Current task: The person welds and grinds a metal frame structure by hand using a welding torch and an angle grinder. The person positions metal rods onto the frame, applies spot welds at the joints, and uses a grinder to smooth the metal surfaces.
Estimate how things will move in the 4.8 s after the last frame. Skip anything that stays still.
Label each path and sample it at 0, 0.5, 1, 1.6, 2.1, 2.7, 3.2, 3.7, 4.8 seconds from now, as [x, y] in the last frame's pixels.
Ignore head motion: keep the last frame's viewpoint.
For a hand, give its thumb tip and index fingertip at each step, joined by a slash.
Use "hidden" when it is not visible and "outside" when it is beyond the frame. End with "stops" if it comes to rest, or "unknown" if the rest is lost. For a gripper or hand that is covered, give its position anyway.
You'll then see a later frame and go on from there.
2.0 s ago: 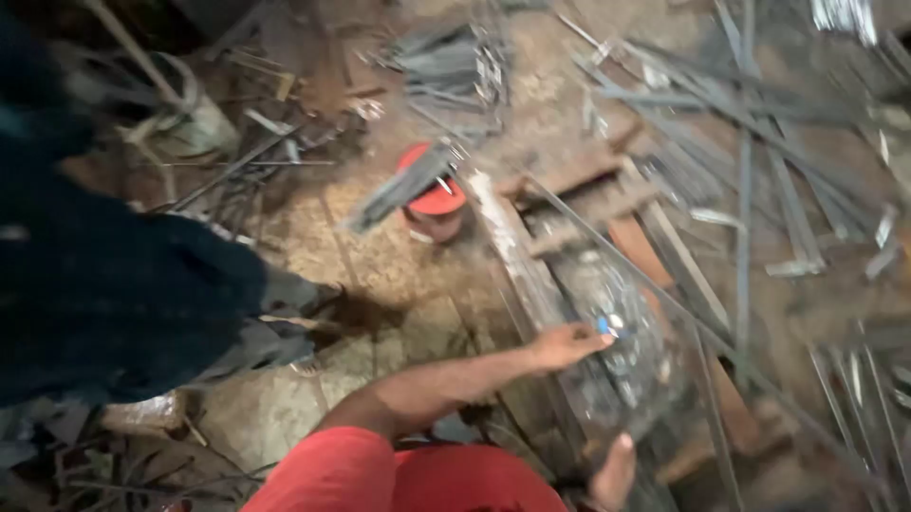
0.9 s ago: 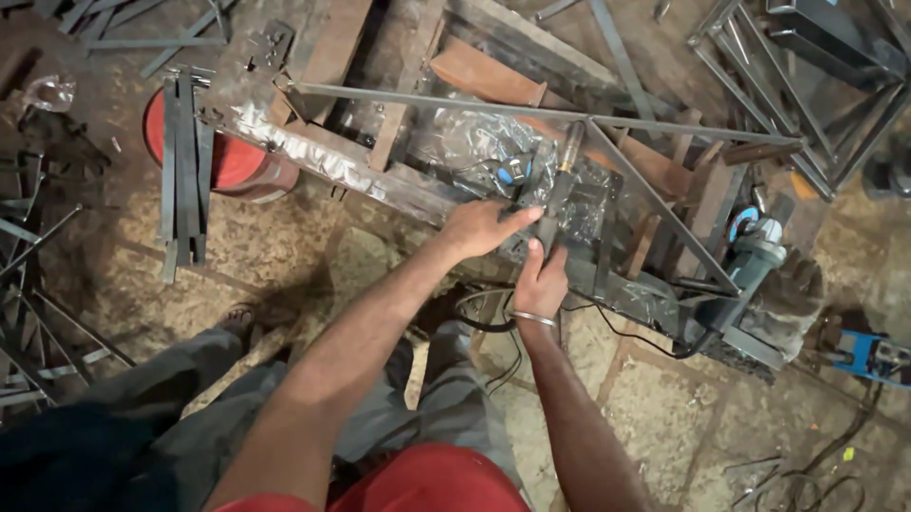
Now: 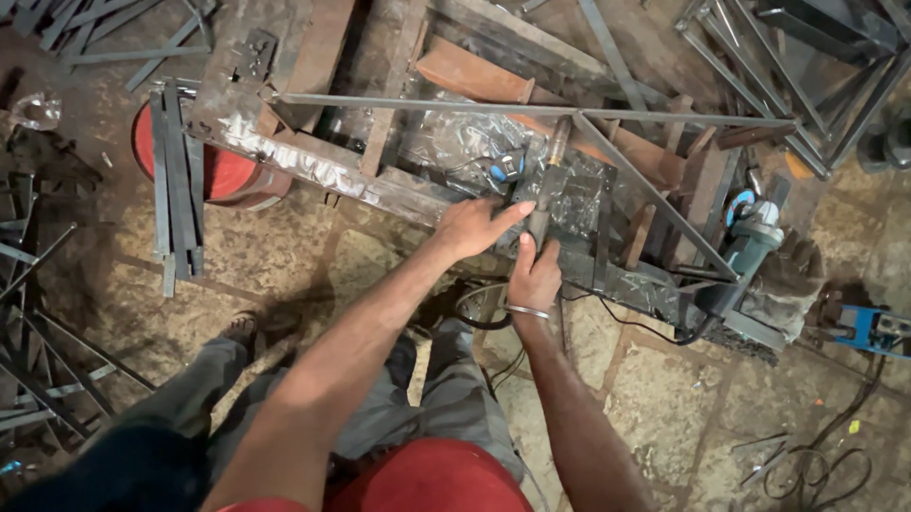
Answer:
welding torch: [545, 199] [533, 200] [533, 204] [537, 202] [561, 274] [648, 344] hidden hidden [533, 203]
left hand: [528, 210]/[501, 219] [518, 207]/[500, 209] [523, 209]/[499, 209] [521, 212]/[502, 211] [573, 225]/[553, 213] [692, 183]/[666, 193] [650, 188]/[646, 206] [649, 204]/[655, 223] [524, 225]/[502, 204]
right hand: [526, 234]/[540, 242] [517, 233]/[539, 235] [517, 237]/[543, 241] [520, 236]/[535, 242] [539, 308]/[534, 309] [627, 366]/[620, 342] unknown

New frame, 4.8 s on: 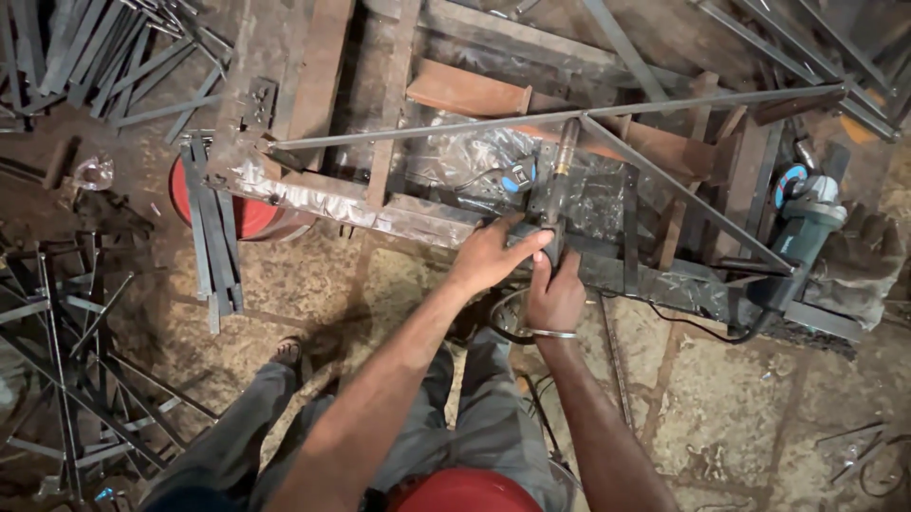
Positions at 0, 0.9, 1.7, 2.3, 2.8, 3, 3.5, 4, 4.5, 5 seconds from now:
welding torch: [554, 213] [551, 218] [553, 226] [553, 216] [558, 220] [590, 264] outside [804, 39] [725, 60] hidden
left hand: [545, 240]/[522, 217] [544, 245]/[522, 221] [542, 258]/[507, 219] [543, 245]/[512, 217] [542, 251]/[511, 215] [540, 250]/[512, 216] [543, 258]/[513, 232] [544, 245]/[512, 247] [528, 253]/[503, 243] [495, 260]/[484, 242]
right hand: [540, 252]/[561, 249] [541, 254]/[559, 247] [543, 265]/[556, 255] [544, 252]/[556, 243] [547, 271]/[566, 254] [580, 303]/[583, 292] outside/[889, 324] [794, 6]/[786, 20] [709, 87]/[734, 45] [590, 103]/[610, 76]

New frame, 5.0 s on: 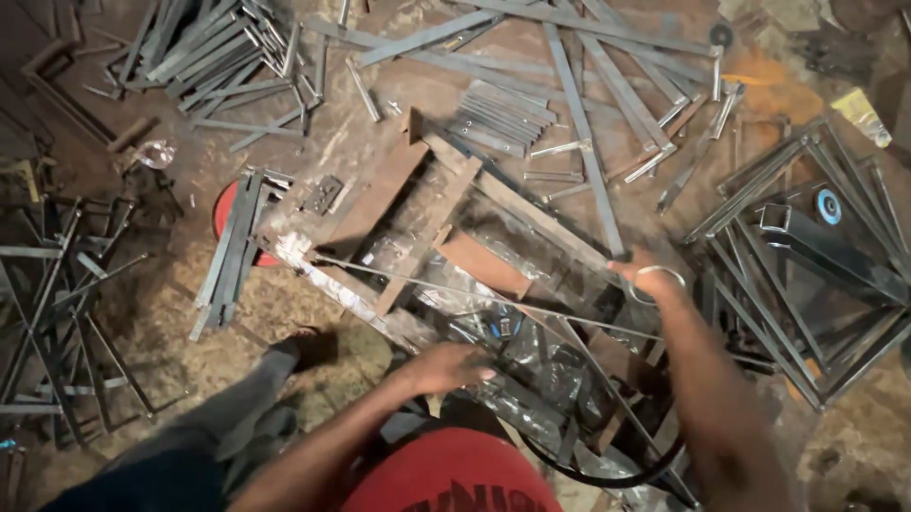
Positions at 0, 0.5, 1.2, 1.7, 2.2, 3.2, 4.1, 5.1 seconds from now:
welding torch: hidden hidden [702, 339] [691, 272] outside outside outside outside
angle grinder with blue disc: [764, 490] [764, 490] [764, 490] [764, 490] [764, 490] [764, 490] [764, 490] outside
L-shaped flat metal bar: [587, 149] [659, 159] [572, 403] [483, 336] [525, 375] [523, 410] [544, 374] [534, 395]
left hand: [489, 378]/[485, 356] [533, 381]/[529, 351] [601, 470]/[575, 445] [501, 434]/[466, 423] [531, 436]/[505, 413] [583, 494]/[551, 457] [593, 457]/[547, 420] [596, 468]/[550, 440]
right hand: [610, 266]/[633, 250] [695, 230]/[710, 226] [806, 463]/[804, 442] [656, 277]/[679, 266] outside outside outside [707, 417]/[726, 421]

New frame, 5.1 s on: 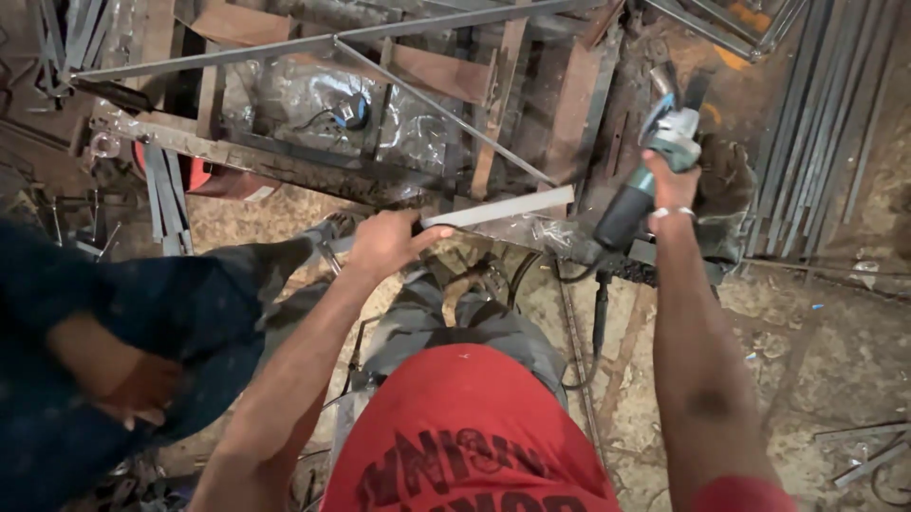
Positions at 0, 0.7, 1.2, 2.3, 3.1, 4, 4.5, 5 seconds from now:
angle grinder with blue disc: [643, 185] [627, 241] [609, 255] [564, 217] [529, 243] [559, 220] [546, 204] [535, 206]
right hand: [645, 156]/[683, 154] [637, 285]/[665, 263] [591, 294]/[664, 252] [579, 279]/[657, 234] [582, 294]/[655, 255] [580, 280]/[653, 232] [576, 279]/[647, 235] [582, 290]/[649, 248]

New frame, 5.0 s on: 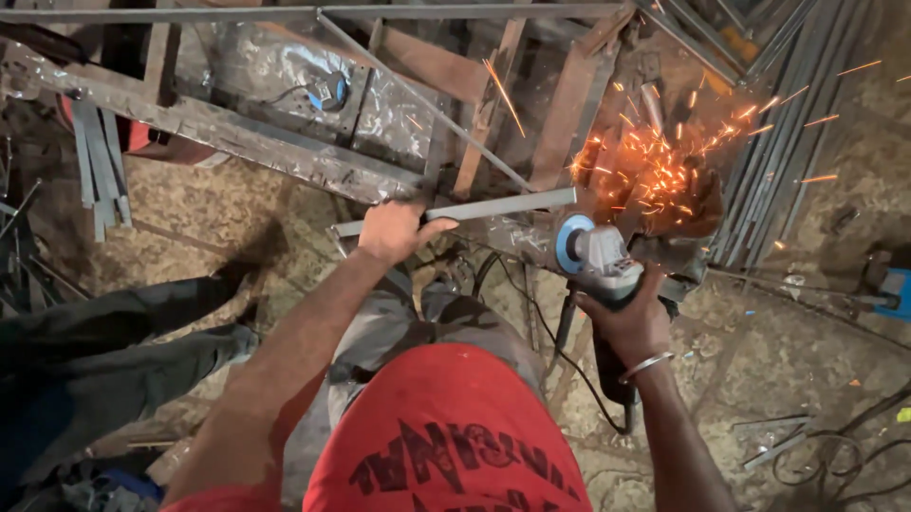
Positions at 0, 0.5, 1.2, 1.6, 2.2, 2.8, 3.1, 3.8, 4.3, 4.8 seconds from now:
angle grinder with blue disc: [609, 284] [616, 269] [623, 291] [617, 271] [616, 262] [617, 264] [613, 265] [614, 261] [613, 279] [612, 276]
right hand: [578, 299]/[647, 261] [580, 285]/[656, 240] [590, 301]/[662, 263] [582, 285]/[656, 247] [576, 278]/[651, 237] [579, 278]/[657, 237] [576, 280]/[646, 241] [579, 276]/[654, 236] [578, 290]/[649, 251] [577, 282]/[648, 246]

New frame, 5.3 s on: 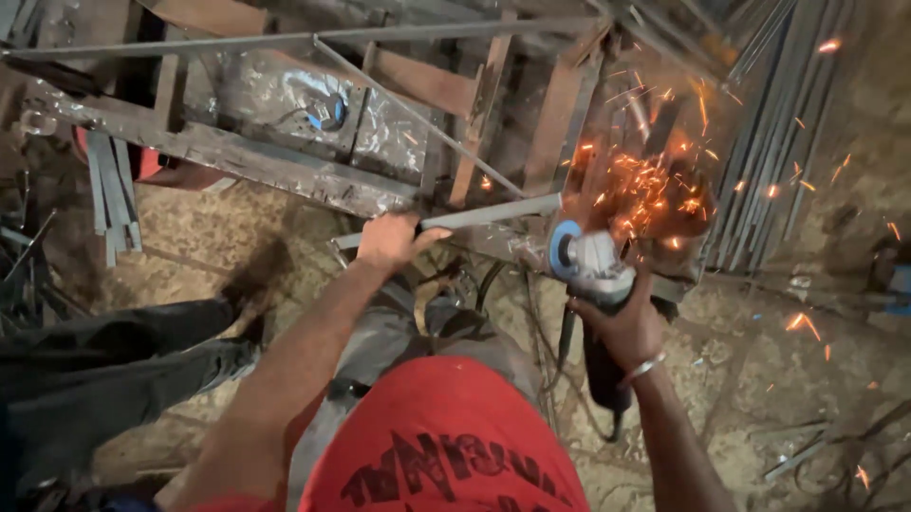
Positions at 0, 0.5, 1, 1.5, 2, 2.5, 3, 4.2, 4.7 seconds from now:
angle grinder with blue disc: [604, 293] [598, 274] [598, 257] [599, 260] [599, 249] [612, 258] [598, 216] [645, 135] [631, 125]
L-shaped flat metal bar: [453, 220] [451, 218] [447, 215] [448, 214] [445, 209] [449, 203] [442, 192] [380, 224] [346, 196]
left hand: [448, 235]/[413, 230] [446, 231]/[415, 222] [448, 229]/[421, 214] [447, 227]/[416, 221] [449, 225]/[417, 223] [451, 218]/[414, 211] [447, 210]/[414, 209] [367, 243]/[348, 245] [321, 224]/[283, 217]
right hand: [574, 303]/[636, 261] [567, 280]/[630, 239] [565, 270]/[627, 233] [571, 269]/[640, 229] [572, 265]/[644, 217] [577, 263]/[644, 229] [569, 231]/[622, 195] [615, 129]/[699, 113] [685, 33]/[722, 29]

